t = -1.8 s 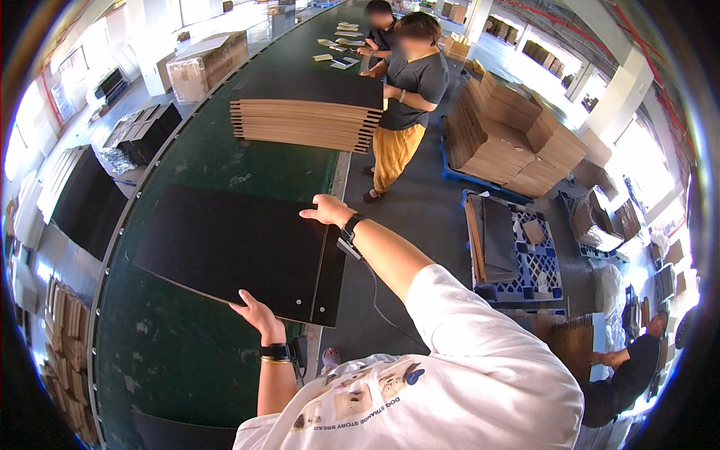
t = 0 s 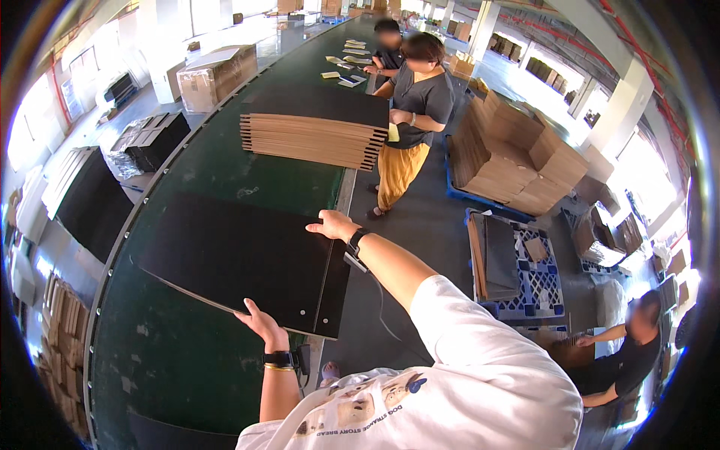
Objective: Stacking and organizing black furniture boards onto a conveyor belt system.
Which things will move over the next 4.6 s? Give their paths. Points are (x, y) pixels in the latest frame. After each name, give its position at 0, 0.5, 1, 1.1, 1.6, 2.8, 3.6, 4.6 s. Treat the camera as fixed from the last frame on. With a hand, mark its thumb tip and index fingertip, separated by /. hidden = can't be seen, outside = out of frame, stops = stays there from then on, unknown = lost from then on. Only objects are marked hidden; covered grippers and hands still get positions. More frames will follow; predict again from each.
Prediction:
black furniture board: (182, 435) (182, 435) (182, 435) (182, 435) (182, 435) (182, 435) (221, 436) (227, 446)
left hand: (246, 299)/(235, 309) (243, 300)/(236, 300) (234, 318)/(237, 314) (239, 320)/(243, 318) (263, 352)/(260, 347) outside outside outside
right hand: (306, 229)/(322, 219) (318, 214)/(327, 211) (387, 259)/(384, 249) (396, 279)/(391, 270) (387, 346)/(383, 345) (304, 406)/(307, 406) (256, 402)/(255, 392) (262, 409)/(264, 403)

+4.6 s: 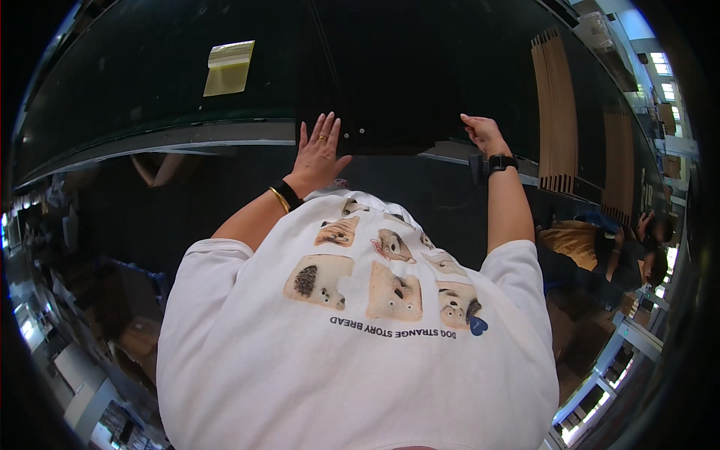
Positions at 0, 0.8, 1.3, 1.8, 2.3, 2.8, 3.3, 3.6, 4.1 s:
black furniture board: (391, 70) (386, 72) (385, 73) (381, 73) (381, 77) (384, 72) (415, 60) (432, 40) (392, 20)
left hand: (348, 157)/(337, 121) (341, 161)/(335, 125) (339, 158)/(330, 122) (332, 163)/(322, 126) (333, 164)/(327, 127) (331, 162)/(327, 128) (327, 164)/(327, 129) unknown
right hand: (460, 115)/(462, 117) (456, 119)/(459, 119) (453, 121)/(459, 122) (456, 121)/(458, 120) (449, 127)/(455, 124) (446, 127)/(447, 130) (501, 110)/(507, 109) (520, 99)/(523, 96) (491, 117)/(504, 117)

